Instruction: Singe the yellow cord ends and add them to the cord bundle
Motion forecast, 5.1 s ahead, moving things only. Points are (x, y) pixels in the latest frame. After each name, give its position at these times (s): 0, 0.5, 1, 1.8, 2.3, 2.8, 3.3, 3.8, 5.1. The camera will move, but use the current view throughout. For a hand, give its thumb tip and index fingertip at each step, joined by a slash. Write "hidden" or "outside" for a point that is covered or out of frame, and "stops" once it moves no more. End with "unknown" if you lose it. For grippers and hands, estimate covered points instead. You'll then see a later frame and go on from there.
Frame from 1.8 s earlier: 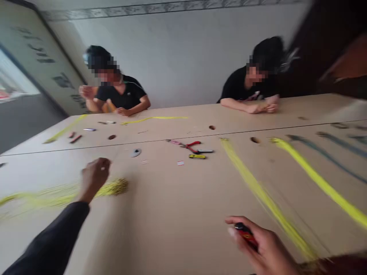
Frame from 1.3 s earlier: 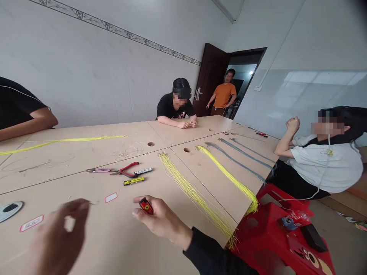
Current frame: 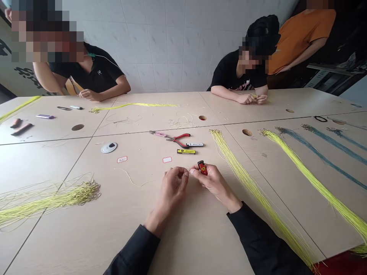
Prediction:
red lighter: (203, 168) (199, 170) (201, 169) (200, 172) (198, 173) (202, 170) (197, 174) (201, 170) (196, 162)
right hand: (190, 170)/(193, 175) (190, 172)/(199, 179) (190, 170)/(189, 172) (190, 173)/(191, 176) (191, 175)/(197, 179) (192, 170)/(192, 175) (196, 164)/(199, 184) (191, 169)/(194, 176) (189, 176)/(188, 179)

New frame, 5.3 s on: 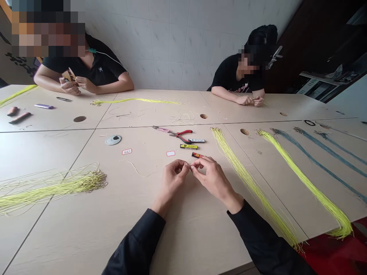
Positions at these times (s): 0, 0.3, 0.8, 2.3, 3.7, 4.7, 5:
white and black lighter: (197, 141) (197, 141) (197, 141) (201, 160) stops
right hand: (193, 167)/(192, 170) (193, 166)/(193, 171) (192, 165)/(192, 168) (192, 161)/(192, 164) (195, 160)/(202, 166) (195, 160)/(195, 164) (194, 160)/(196, 166)

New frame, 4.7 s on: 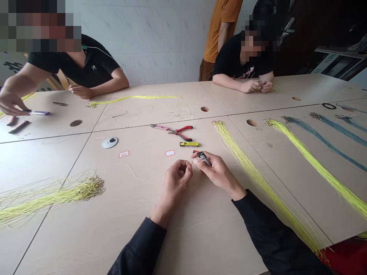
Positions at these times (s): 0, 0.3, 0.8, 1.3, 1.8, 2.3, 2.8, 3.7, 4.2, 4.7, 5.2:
white and black lighter: (204, 159) (204, 160) (196, 157) (202, 162) (203, 161) (200, 156) (204, 161) (204, 162) (200, 166) (198, 168) (206, 159)
right hand: (194, 161)/(195, 165) (193, 161)/(197, 167) (196, 158)/(191, 163) (194, 164)/(195, 168) (193, 162)/(192, 163) (197, 158)/(196, 160) (194, 162)/(193, 164) (194, 161)/(196, 168) (198, 156)/(207, 172) (195, 159)/(205, 173) (195, 159)/(197, 165)

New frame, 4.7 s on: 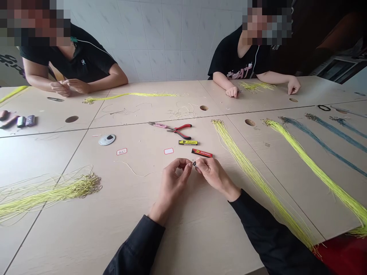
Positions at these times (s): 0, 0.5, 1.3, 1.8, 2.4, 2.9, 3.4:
white and black lighter: (197, 166) (205, 157) (201, 161) (257, 148) outside (229, 113) (224, 117)
thin yellow cord: (148, 174) (149, 174) (151, 173) (204, 178) (280, 187) (248, 180) (249, 178)
left hand: (191, 164)/(191, 167) (193, 163)/(192, 167) (190, 167)/(189, 171) (192, 168)/(195, 168) (184, 165)/(187, 161) stops
right hand: (194, 157)/(203, 172) (194, 157)/(196, 163) (191, 162)/(192, 167) unknown

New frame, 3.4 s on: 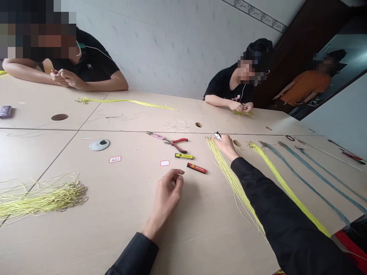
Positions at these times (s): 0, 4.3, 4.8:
white and black lighter: (218, 136) (76, 183) (69, 176)
right hand: (214, 139)/(216, 143) (71, 189)/(75, 191) (50, 190)/(64, 188)

